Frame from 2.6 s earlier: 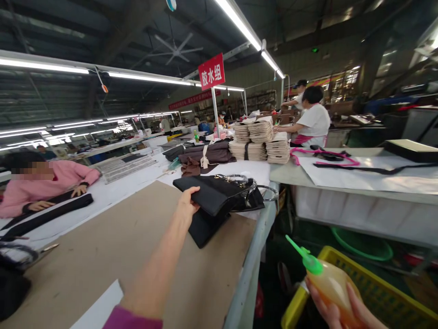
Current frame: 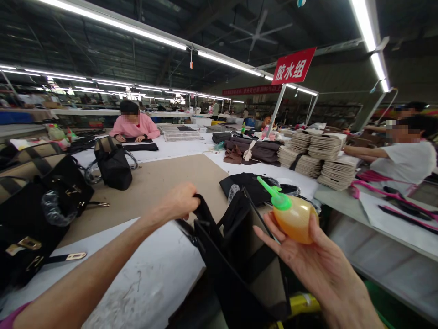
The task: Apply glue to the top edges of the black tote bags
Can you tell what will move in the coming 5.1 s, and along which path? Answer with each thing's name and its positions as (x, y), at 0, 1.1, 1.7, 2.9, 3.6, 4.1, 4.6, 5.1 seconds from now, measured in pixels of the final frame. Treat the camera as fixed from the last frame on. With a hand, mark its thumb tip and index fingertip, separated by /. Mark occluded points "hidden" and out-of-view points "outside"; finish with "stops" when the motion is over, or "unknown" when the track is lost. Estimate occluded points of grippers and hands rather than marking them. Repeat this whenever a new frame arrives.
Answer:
black tote bag: (234, 265) (235, 248) (215, 265) (214, 269) (124, 288) (119, 280) (124, 278) (123, 282)
glue squeeze bottle with green nozzle: (294, 218) (290, 216) (284, 219) (272, 219) (269, 234) (231, 208) (217, 201) (213, 215)
left hand: (195, 206)/(195, 213) (223, 204)/(224, 203) (175, 218)/(186, 209) (190, 221)/(194, 218) (137, 197)/(143, 195) (139, 205)/(141, 206) (144, 206)/(147, 206) (146, 207)/(150, 208)
right hand: (311, 211)/(293, 201) (303, 209)/(286, 201) (294, 213)/(276, 203) (282, 210)/(263, 204) (267, 234)/(256, 222) (229, 214)/(238, 190) (217, 207)/(225, 185) (216, 221)/(217, 200)

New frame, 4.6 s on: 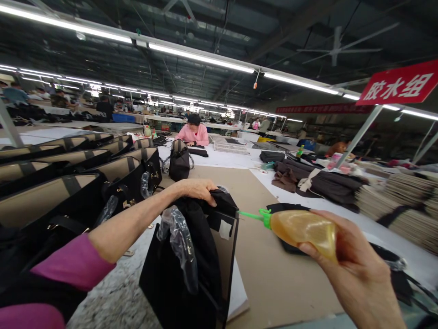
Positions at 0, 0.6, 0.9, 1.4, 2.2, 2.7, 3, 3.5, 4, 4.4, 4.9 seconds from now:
black tote bag: (192, 263) (191, 266) (192, 269) (193, 274) (196, 266) (199, 256) (199, 230) (184, 249) (179, 253) (178, 259) (177, 263)
glue squeeze bottle with green nozzle: (302, 231) (294, 245) (299, 246) (295, 265) (286, 318) outside (282, 288) (258, 257) (248, 238) (243, 250) (246, 258)
left hand: (212, 207)/(213, 208) (214, 208)/(215, 209) (214, 209)/(216, 210) (215, 211)/(216, 212) (216, 214)/(217, 214) (217, 212)/(216, 213) (211, 195)/(216, 201) (182, 219)/(200, 214) (179, 227)/(199, 222) (176, 235)/(196, 230) (167, 251)/(190, 241)
right hand: (304, 239)/(313, 217) (299, 254)/(301, 231) (299, 253)/(306, 230) (294, 272)/(300, 247) (293, 327)/(285, 297) outside/(280, 305) (286, 297)/(289, 276) (257, 260)/(265, 249) (245, 242)/(251, 230) (241, 252)/(246, 241) (245, 260)/(249, 249)

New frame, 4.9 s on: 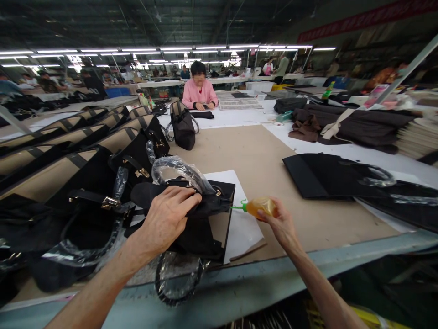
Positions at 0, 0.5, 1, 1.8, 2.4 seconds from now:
black tote bag: (190, 219) (191, 217) (195, 212) (194, 215) (195, 215)
glue squeeze bottle with green nozzle: (261, 207) (262, 219) (265, 235) (271, 250) (274, 250)
left hand: (178, 210)/(201, 200) (180, 206)/(200, 195) (192, 188)/(203, 181) (183, 205)/(196, 194) (182, 208)/(197, 197)
right hand: (260, 210)/(264, 200) (262, 221)/(265, 212) (266, 236)/(265, 226) (273, 250)/(271, 241) (276, 247)/(274, 241)

